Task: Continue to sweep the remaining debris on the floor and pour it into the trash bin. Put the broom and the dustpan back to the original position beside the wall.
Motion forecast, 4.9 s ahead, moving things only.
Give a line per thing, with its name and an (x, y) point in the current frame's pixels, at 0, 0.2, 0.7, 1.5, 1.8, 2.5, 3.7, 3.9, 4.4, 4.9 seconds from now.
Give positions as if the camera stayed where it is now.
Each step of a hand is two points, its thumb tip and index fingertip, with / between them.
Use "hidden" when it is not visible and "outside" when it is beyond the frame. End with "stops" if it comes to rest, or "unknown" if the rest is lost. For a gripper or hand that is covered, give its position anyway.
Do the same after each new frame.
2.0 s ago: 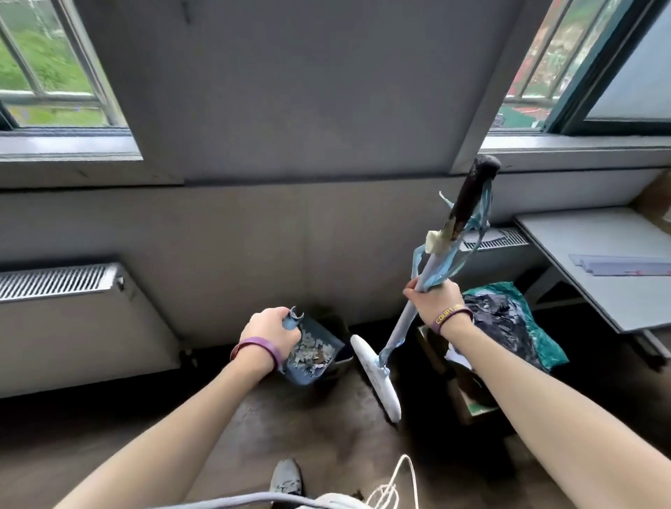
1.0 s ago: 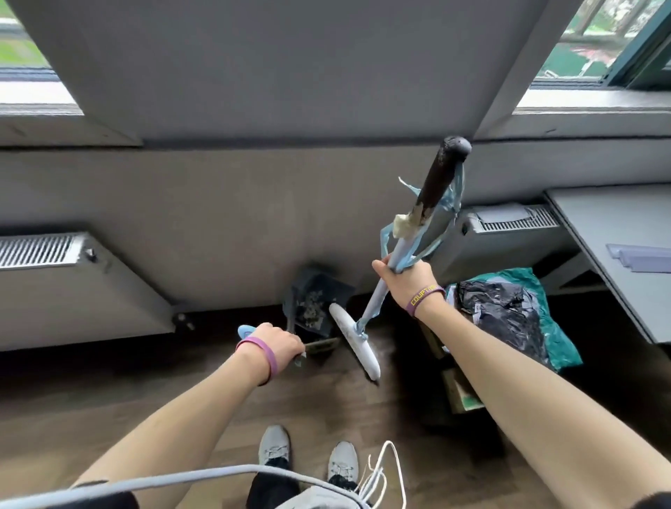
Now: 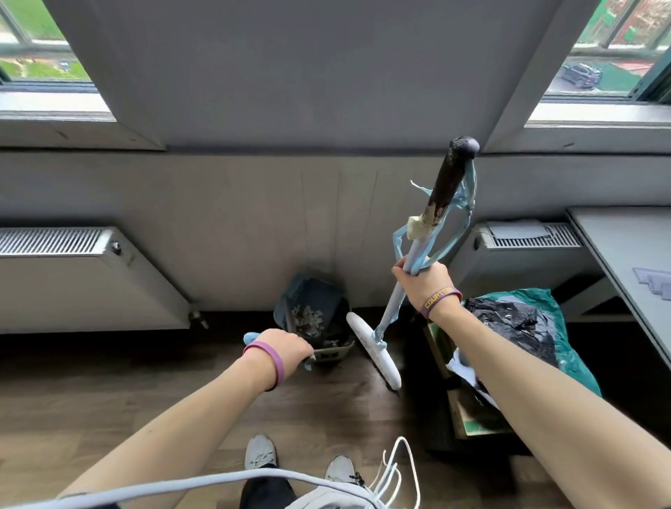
white broom with blue ribbon: (405, 278) (404, 278) (405, 280) (404, 285) (401, 285) (399, 286) (227, 217) (201, 196) (167, 185) (174, 215)
blue long-handled dustpan: (308, 312) (312, 307) (312, 313) (314, 309) (314, 306) (318, 316) (208, 320) (178, 310) (168, 295) (222, 258)
left hand: (294, 349)/(303, 348) (295, 342)/(304, 341) (291, 353)/(303, 355) (279, 372)/(286, 372) (275, 367)/(279, 370) (282, 343)/(294, 342) (191, 167)/(190, 147) (168, 156)/(158, 149) (140, 138)/(154, 142) (132, 128)/(141, 132)
right hand: (397, 266)/(400, 273) (397, 265)/(399, 270) (398, 267)/(400, 272) (397, 271)/(398, 276) (394, 271)/(396, 275) (392, 269)/(395, 272) (191, 199)/(198, 200) (174, 182)/(191, 211) (124, 151)/(147, 181) (124, 186)/(151, 194)

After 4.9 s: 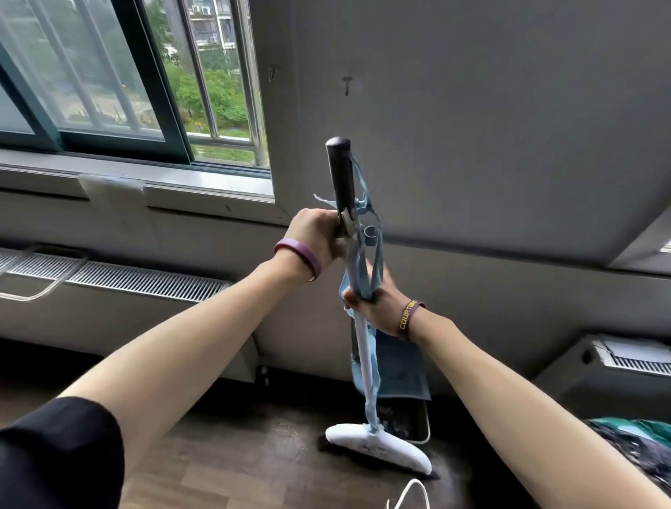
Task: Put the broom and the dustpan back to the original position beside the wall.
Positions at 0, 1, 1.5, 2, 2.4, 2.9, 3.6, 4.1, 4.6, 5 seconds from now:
white broom with blue ribbon: (360, 310) (328, 239) (299, 201) (286, 189) (289, 195) (281, 199) (265, 206) (260, 205) (261, 199) (269, 213)
blue long-handled dustpan: (386, 352) (366, 388) (366, 321) (336, 298) (333, 299) (326, 295) (321, 290) stops
left hand: (349, 237)/(345, 236) (328, 240)/(332, 237) (299, 204)/(298, 201) (285, 194)/(285, 192) (291, 200)/(286, 195) (281, 200)/(278, 195) (269, 205)/(268, 201) (264, 204)/(263, 204) (265, 199)/(263, 198) (272, 213)/(270, 212)
right hand: (333, 282)/(335, 285) (317, 214)/(334, 201) (356, 163)/(349, 155) (341, 138)/(336, 138) (339, 147)/(333, 147) (344, 156)/(338, 139) (272, 91)/(263, 85) (270, 96)/(262, 88) (270, 76)/(272, 56) (282, 106)/(283, 94)

